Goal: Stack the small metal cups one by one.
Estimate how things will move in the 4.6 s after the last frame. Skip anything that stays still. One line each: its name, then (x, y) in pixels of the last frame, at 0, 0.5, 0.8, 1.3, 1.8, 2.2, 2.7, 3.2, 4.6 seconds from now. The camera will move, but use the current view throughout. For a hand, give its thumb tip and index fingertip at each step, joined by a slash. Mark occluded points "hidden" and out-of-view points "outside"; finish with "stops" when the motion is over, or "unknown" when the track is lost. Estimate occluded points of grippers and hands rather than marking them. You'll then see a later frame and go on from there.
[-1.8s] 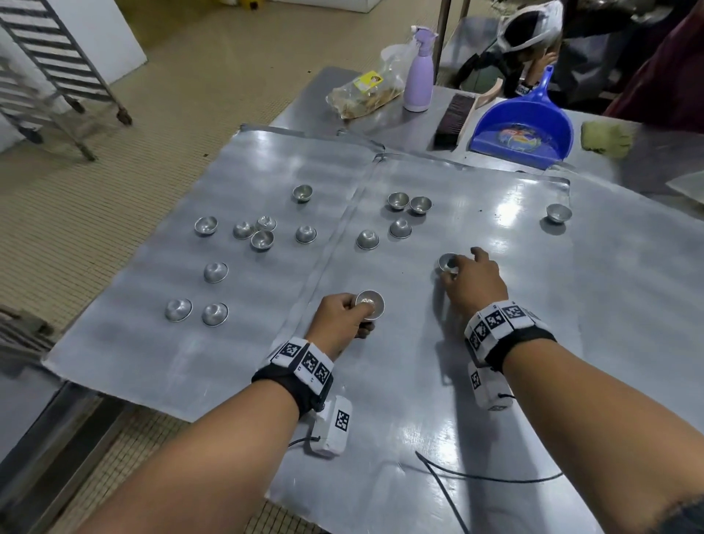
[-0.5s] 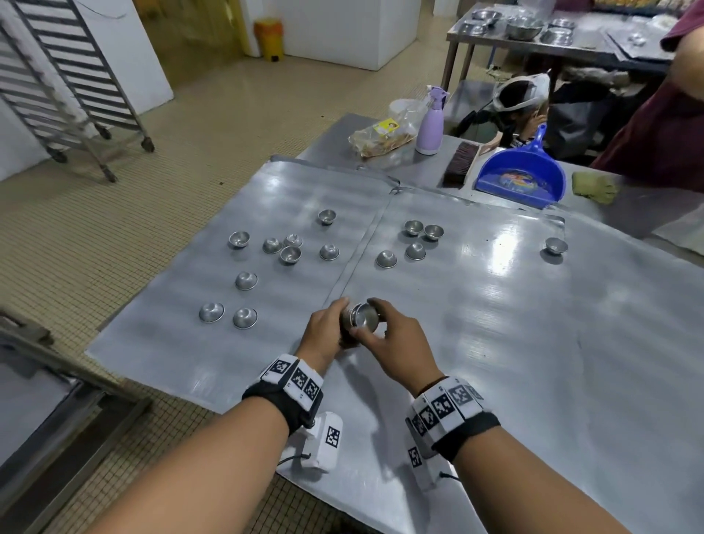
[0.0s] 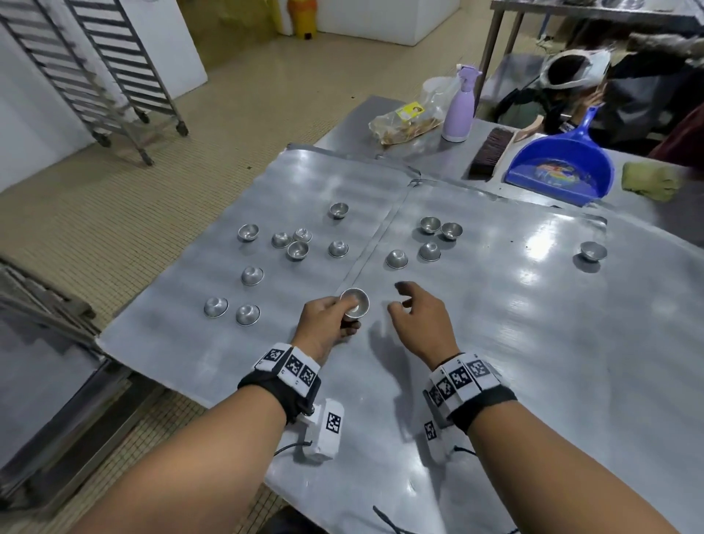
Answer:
stack of small metal cups: (354, 303) (346, 294) (341, 291) (383, 297) (420, 313) (420, 309) (435, 303) (448, 295) (450, 300)
small metal cup: (396, 259) (396, 259) (395, 260) (428, 291) (457, 325) (459, 316) (452, 296) hidden hidden
small metal cup: (592, 252) (592, 252) (592, 252) (592, 252) (592, 252) (592, 252) (592, 252) (592, 252) (540, 278)
left hand: (355, 300)/(356, 310) (343, 289)/(339, 300) (335, 286)/(335, 293) (378, 295)/(379, 298) (420, 311)/(420, 318) (421, 310)/(421, 315) (445, 282)/(446, 301) (448, 294)/(445, 304) (450, 299)/(453, 303)
right hand: (394, 303)/(396, 284) (395, 261)/(404, 243) (391, 267)/(395, 255) (423, 293)/(433, 284) (448, 330)/(462, 311) (443, 324)/(458, 301) (433, 305)/(453, 281) (541, 276)/(549, 271) (535, 282)/(537, 288)

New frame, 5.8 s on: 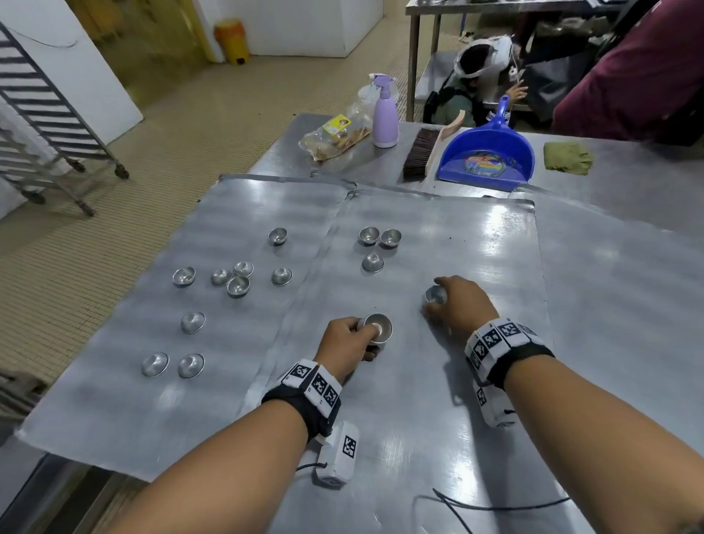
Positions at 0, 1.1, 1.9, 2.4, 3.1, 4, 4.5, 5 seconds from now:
stack of small metal cups: (377, 329) (351, 312) (357, 322) stops
small metal cup: (391, 238) (391, 238) (390, 244) (413, 273) (419, 296) (290, 274) hidden hidden
small metal cup: (373, 262) (373, 262) (373, 262) (373, 262) (326, 262) (279, 276) (281, 274) (291, 278)
left hand: (373, 332)/(378, 335) (348, 317)/(349, 321) (357, 317)/(354, 318) (366, 268)/(368, 248) (331, 251)/(332, 256) (277, 270)/(288, 274) (279, 279)/(289, 277) (286, 280)/(294, 282)
right hand: (427, 302)/(435, 281) (390, 294)/(395, 282) (391, 254)/(390, 249) (407, 281)/(416, 258) (405, 305)/(420, 284) (280, 287)/(290, 258) (353, 232)/(367, 220) (366, 246)/(364, 241)

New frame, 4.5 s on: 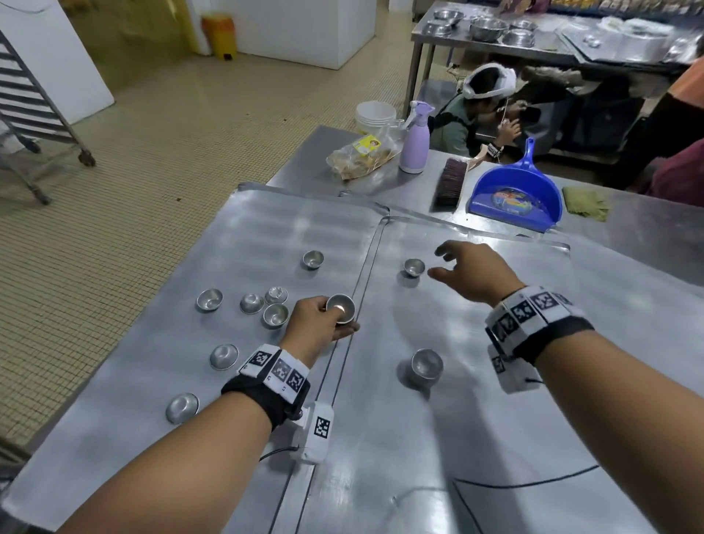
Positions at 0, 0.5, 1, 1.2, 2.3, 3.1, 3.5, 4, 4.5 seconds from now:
small metal cup: (340, 308) (343, 311) (350, 322) (348, 319) (212, 373) (97, 420) (105, 415) (106, 408) (122, 399)
small metal cup: (414, 268) (412, 267) (432, 297) (448, 305) hidden hidden hidden hidden hidden
small metal cup: (181, 408) (181, 408) (181, 408) (181, 408) hidden (178, 408) (182, 393) (183, 399) (134, 394)
left hand: (339, 314)/(347, 312) (339, 313)/(346, 315) (346, 323)/(356, 324) (343, 323)/(354, 324) (214, 380)/(229, 372) (86, 418)/(104, 426) (101, 407)/(112, 415) (100, 406)/(113, 412) (100, 382)/(140, 385)
right hand: (426, 270)/(436, 256) (415, 278)/(409, 272) (431, 301)/(435, 281) (435, 320)/(443, 311) (293, 377)/(297, 336) (172, 410)/(188, 404) (178, 406)/(186, 388) (174, 420)/(186, 403) (102, 423)/(132, 368)

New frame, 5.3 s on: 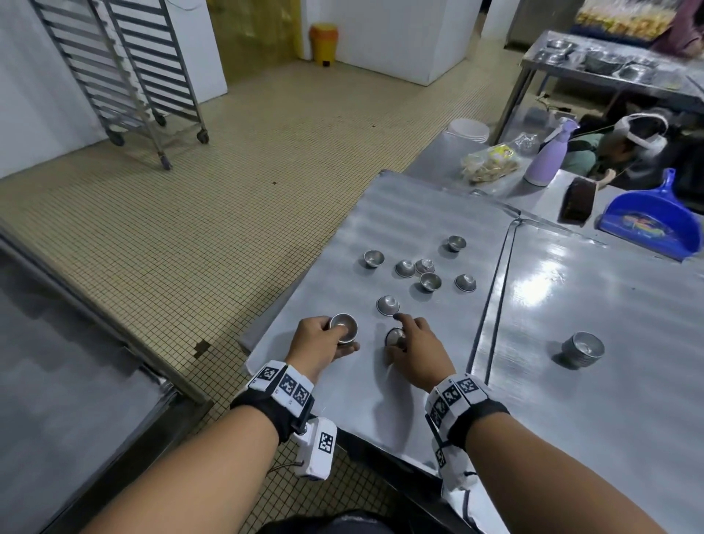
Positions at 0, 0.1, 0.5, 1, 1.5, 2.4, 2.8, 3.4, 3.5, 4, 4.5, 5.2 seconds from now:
small metal cup: (343, 328) (345, 328) (348, 330) (347, 330) (350, 317) (343, 311) (351, 314) (350, 319) (352, 320) (360, 321) (363, 312) (381, 309)
small metal cup: (395, 338) (393, 340) (401, 349) (399, 345) (363, 314) hidden hidden hidden hidden hidden hidden hidden
small metal cup: (387, 305) (387, 305) (387, 305) (387, 305) (387, 305) (387, 309) (393, 309) (395, 325) (396, 327) (380, 311) hidden hidden
left hand: (344, 331)/(348, 334) (345, 330)/(348, 335) (347, 330)/(352, 337) (346, 329)/(352, 335) (341, 295)/(368, 310) (343, 312)/(347, 315) (349, 316)/(354, 318) (349, 322)/(354, 323) (349, 321)/(354, 324) (357, 311)/(365, 317) (366, 309)/(367, 314) (377, 309)/(382, 309)
right hand: (392, 349)/(394, 323) (390, 351)/(391, 334) (390, 356)/(393, 338) (389, 354)/(397, 342) (348, 327)/(363, 298) (391, 309)/(391, 305) (396, 320)/(394, 301) (393, 335)/(398, 313) (391, 336)/(396, 327) (363, 324)/(379, 299) (400, 318)/(410, 303) (444, 292)/(438, 290)

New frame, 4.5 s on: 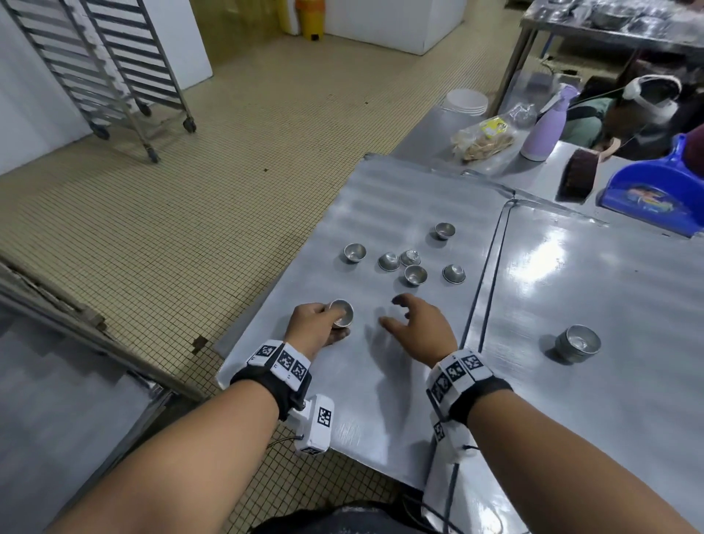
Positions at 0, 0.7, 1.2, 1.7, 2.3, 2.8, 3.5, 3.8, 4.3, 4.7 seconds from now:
small metal cup: (340, 314) (359, 309) (350, 316) (355, 316) (371, 303) (357, 301) (360, 318) (353, 326) (339, 317) (326, 316)
small metal cup: (415, 275) (426, 273) (414, 305) (395, 313) hidden hidden hidden hidden hidden hidden
small metal cup: (453, 273) (453, 273) (453, 273) (453, 273) (453, 273) (449, 271) (410, 314) (416, 327) (380, 318) (336, 312)
left hand: (343, 311)/(345, 316) (355, 310)/(361, 309) (346, 317)/(354, 320) (355, 314)/(359, 322) (373, 299)/(373, 306) (356, 302)/(362, 304) (356, 317)/(363, 320) (349, 327)/(354, 331) (338, 313)/(343, 320) (317, 295)/(336, 309)
right hand: (380, 318)/(392, 301) (429, 286)/(424, 284) (412, 314)/(417, 296) (380, 321)/(393, 302) (407, 302)/(418, 293) (450, 274)/(451, 269) (406, 318)/(411, 321) (409, 331)/(417, 311) (362, 329)/(380, 305) (327, 327)/(349, 295)

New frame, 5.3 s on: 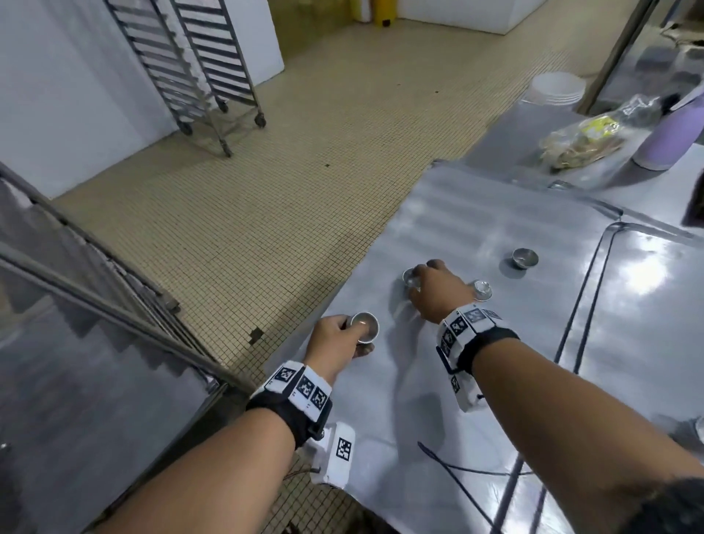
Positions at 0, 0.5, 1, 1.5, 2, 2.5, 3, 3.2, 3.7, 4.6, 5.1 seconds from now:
small metal cup: (363, 328) (368, 320) (388, 302) (382, 295) (389, 300) (395, 304) (394, 304) (397, 297) (402, 296) (397, 295) (410, 298)
small metal cup: (411, 279) (416, 306) (417, 301) hidden hidden hidden hidden hidden hidden hidden hidden
small metal cup: (454, 290) (454, 290) (454, 290) (454, 290) (451, 297) (453, 317) (454, 327) (452, 312) (416, 296) hidden hidden
small metal cup: (480, 290) (480, 290) (480, 290) (480, 290) (480, 290) (480, 290) (480, 290) (480, 290) (480, 290) (479, 288) (473, 311)
left hand: (362, 327)/(366, 333) (365, 320)/(370, 325) (388, 291)/(394, 299) (385, 275)/(385, 292) (389, 297)/(391, 302) (395, 302)/(395, 310) (392, 303)/(393, 310) (399, 295)/(398, 303) (399, 276)/(417, 295) (396, 293)/(396, 303) (410, 295)/(411, 302)
right hand: (415, 290)/(411, 281) (414, 313)/(421, 301) (402, 309)/(416, 291) (437, 299)/(445, 291) (451, 301)/(456, 298) (445, 320)/(455, 307) (442, 328)/(455, 322) (431, 315)/(455, 299) (395, 298)/(421, 277) (477, 292)/(484, 286) (465, 309)/(470, 310)

